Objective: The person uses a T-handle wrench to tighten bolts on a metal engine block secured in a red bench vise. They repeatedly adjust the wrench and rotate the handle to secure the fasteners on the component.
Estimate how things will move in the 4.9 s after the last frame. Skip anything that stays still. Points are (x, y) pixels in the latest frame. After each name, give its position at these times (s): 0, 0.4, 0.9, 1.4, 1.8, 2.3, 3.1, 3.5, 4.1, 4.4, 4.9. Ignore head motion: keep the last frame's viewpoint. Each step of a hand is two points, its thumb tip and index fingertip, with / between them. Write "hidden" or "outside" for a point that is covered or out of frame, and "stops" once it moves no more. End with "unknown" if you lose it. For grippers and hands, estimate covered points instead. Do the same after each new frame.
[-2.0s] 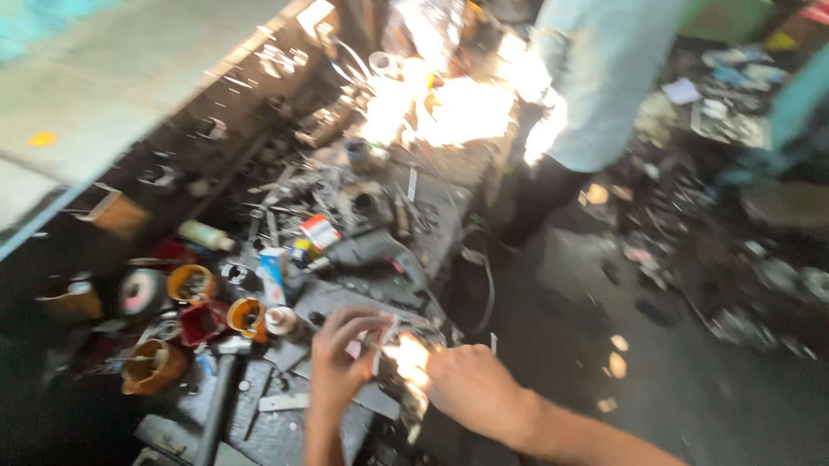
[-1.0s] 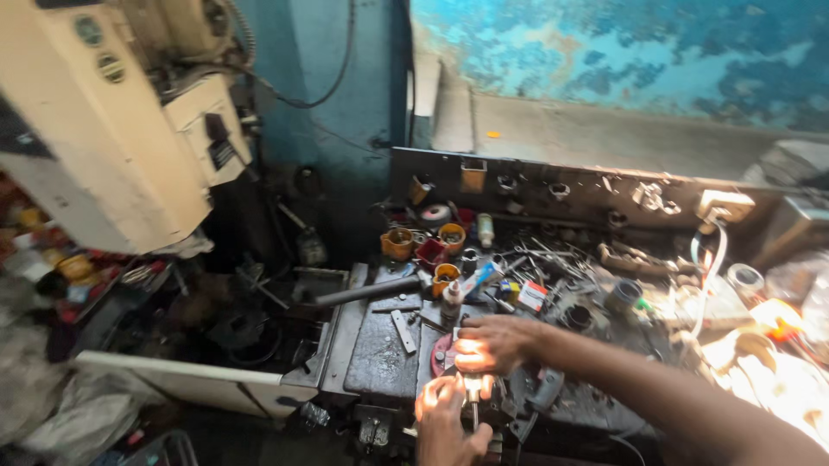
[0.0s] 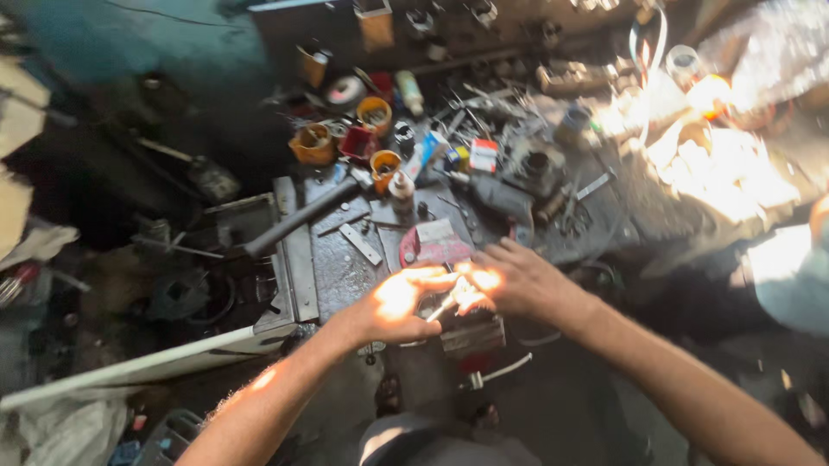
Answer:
metal T-handle tap wrench: (453, 295) (451, 312) (445, 308) (448, 313) (447, 312) (445, 297) (442, 285) (449, 293) (447, 292) (452, 291) (444, 280)
left hand: (435, 332)/(458, 284) (403, 325)/(443, 308) (399, 280)/(441, 306) (391, 284)/(404, 274) (399, 294)/(399, 286) (448, 358)/(424, 370) (410, 264)/(424, 244) (425, 282)/(425, 260) (401, 283)/(408, 267) (460, 353)/(451, 327) (448, 242)/(473, 234)
right hand: (472, 303)/(460, 266) (459, 323)/(473, 301) (430, 321)/(475, 308) (502, 352)/(505, 342) (502, 344)/(500, 321) (447, 241)/(440, 234) (467, 339)/(468, 322) (479, 340)/(477, 328) (503, 318)/(492, 307) (465, 239)/(452, 234) (417, 338)/(426, 327)

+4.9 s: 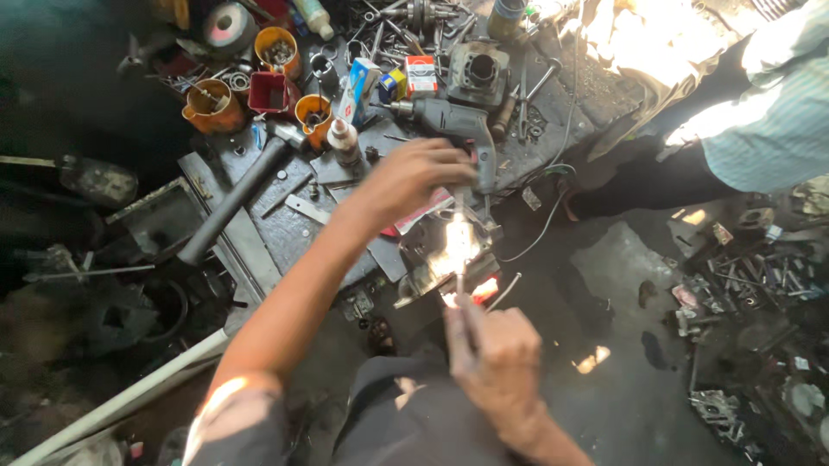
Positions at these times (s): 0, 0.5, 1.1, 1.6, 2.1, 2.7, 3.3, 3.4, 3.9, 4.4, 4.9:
metal T-handle tap wrench: (460, 242) (467, 261) (488, 263) (477, 250) (491, 262) (482, 233) (484, 238) (463, 256) (461, 241) (458, 246) (479, 232)
left hand: (447, 196)/(475, 181) (406, 284)/(408, 265) (467, 259)/(461, 254) (490, 324)/(478, 325) (527, 383)/(545, 350) (445, 274)/(449, 260) (484, 376)/(475, 348) (491, 369)/(483, 342) (437, 300)/(425, 283) (481, 254)/(481, 237) (481, 248)/(477, 242)
right hand: (453, 313)/(458, 299) (541, 268)/(524, 256) (496, 239)/(480, 213) (475, 195)/(460, 197) (518, 364)/(499, 347) (538, 217)/(519, 206) (485, 218)/(500, 178) (428, 267)/(423, 240) (450, 235)/(461, 202) (466, 269)/(446, 244) (551, 251)/(524, 249)

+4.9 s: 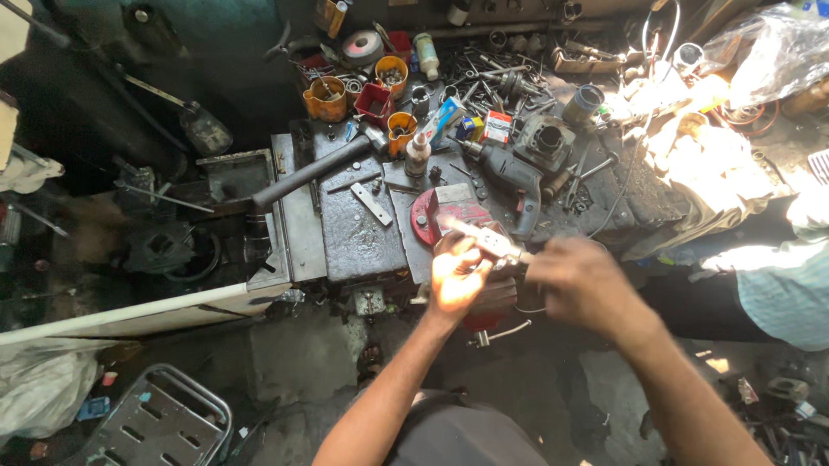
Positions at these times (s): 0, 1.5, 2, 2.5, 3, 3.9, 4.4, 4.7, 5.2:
metal T-handle tap wrench: (494, 243) hidden (510, 240) (509, 240) (509, 240) (505, 254) (556, 365) (593, 375) (592, 349)
left hand: (490, 260)/(489, 252) (480, 261)/(482, 242) (485, 267)/(485, 242) (490, 262)/(493, 251) (496, 277)/(494, 243) (501, 289)/(509, 269) (546, 409)/(545, 371) (586, 389)/(591, 372) (586, 336)/(592, 338)
right hand: (551, 282)/(527, 271) (460, 262)/(454, 236) (452, 286)/(443, 260) (463, 286)/(468, 268) (472, 299)/(474, 282) (505, 286)/(512, 244) (547, 377)/(549, 356) (600, 376)/(608, 356) (736, 401)/(733, 391)

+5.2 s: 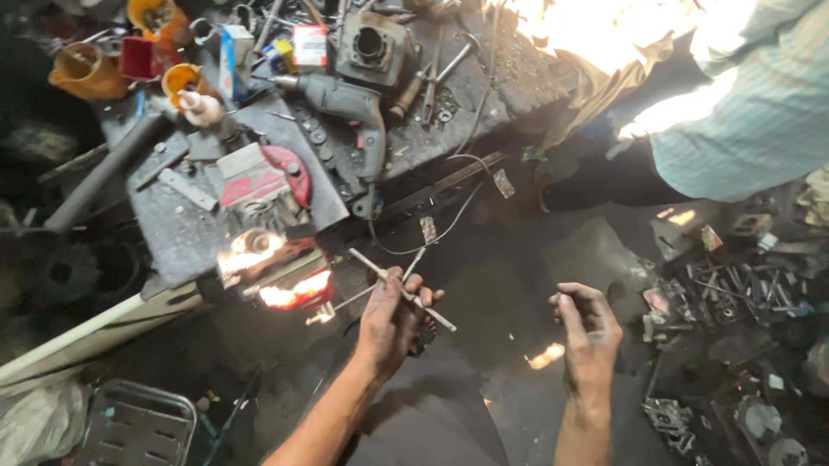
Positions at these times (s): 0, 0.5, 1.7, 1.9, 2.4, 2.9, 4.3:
metal T-handle tap wrench: (403, 290) (401, 198) (582, 76) (598, 61) (580, 63) (565, 56) (513, 60)
beige cloth rag: (602, 39) (602, 39) (639, 47) (653, 21) (635, 17) (616, 9) (614, 26)
left hand: (392, 279)/(404, 276) (383, 186)/(403, 180) (597, 64)/(590, 68) (611, 53)/(599, 55) (594, 56)/(575, 61) (571, 57)/(559, 53) (523, 47)/(517, 54)
right hand: (563, 297)/(564, 285) (483, 205)/(486, 177) (634, 104)/(621, 113) (636, 74)/(624, 64) (612, 65)/(601, 48) (580, 62)/(577, 45) (604, 52)/(593, 37)

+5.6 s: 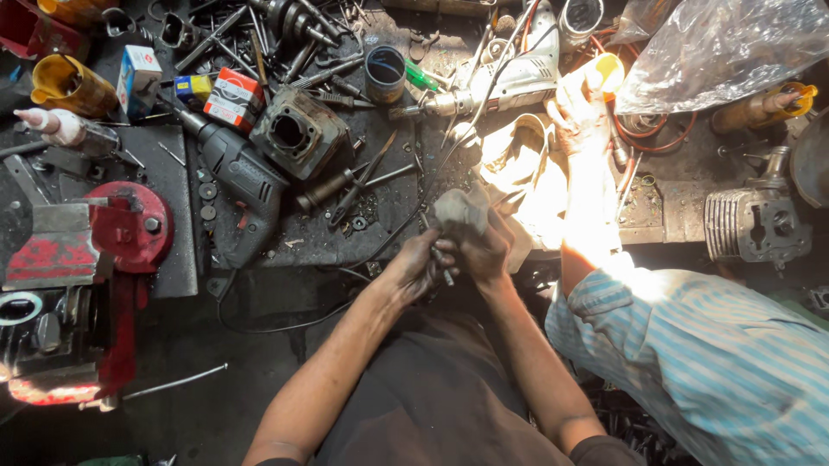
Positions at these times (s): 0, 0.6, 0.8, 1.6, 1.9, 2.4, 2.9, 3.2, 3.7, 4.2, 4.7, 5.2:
metal T-handle tap wrench: (438, 254) (440, 254) (448, 256) (424, 201) (419, 204) (406, 269) (309, 375) (249, 460) outside outside outside outside
beige cloth rag: (482, 214) (475, 211) (483, 214) (490, 205) (506, 201) (505, 202) (504, 183) stops
left hand: (438, 227)/(447, 231) (441, 225)/(449, 228) (446, 229)/(456, 232) (434, 210)/(419, 196) (428, 211)/(413, 201) (414, 269)/(404, 264) (323, 374)/(319, 368) (263, 452)/(261, 450) outside outside outside outside
right hand: (453, 225)/(459, 208) (449, 230)/(448, 218) (454, 228)/(458, 214) (457, 224)/(459, 198) (479, 205)/(476, 184) (492, 177)/(498, 179) (414, 234)/(435, 197) (75, 428)/(24, 398) outside (132, 298)/(139, 264) (74, 395)/(44, 336) (77, 375)/(95, 332)

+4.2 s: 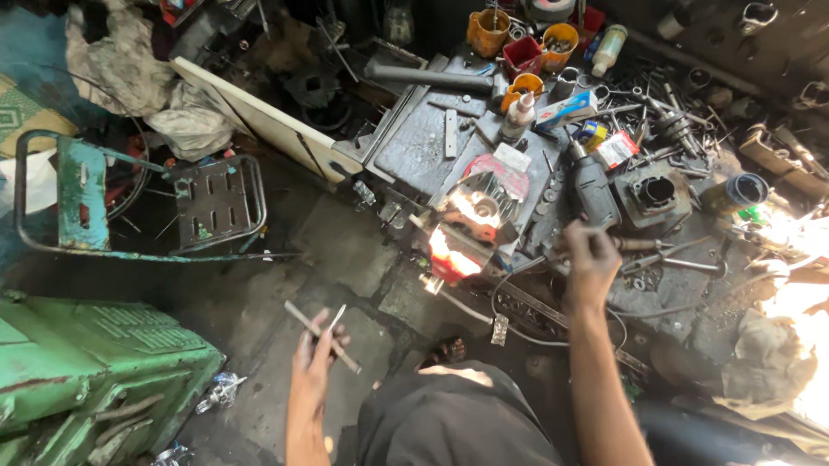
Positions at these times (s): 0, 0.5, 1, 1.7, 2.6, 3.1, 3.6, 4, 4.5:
metal T-handle tap wrench: (323, 337) (399, 213) (424, 170) (520, 181) (523, 188) (516, 194) (523, 164) (529, 198) (513, 131)
left hand: (326, 332)/(327, 314) (417, 227)/(417, 194) (425, 181)/(441, 159) (522, 188)/(541, 179) (525, 189)/(535, 191) (507, 201)/(528, 213) (519, 176)/(567, 142) (494, 202)/(525, 186) (535, 136)/(531, 152)
right hand: (559, 232)/(573, 216) (496, 259)/(530, 216) (538, 251)/(563, 236) (546, 269)/(549, 259) (565, 262)/(575, 253) (498, 209)/(488, 227) (509, 186)/(513, 188) (558, 207)/(569, 195) (599, 211)/(645, 199)

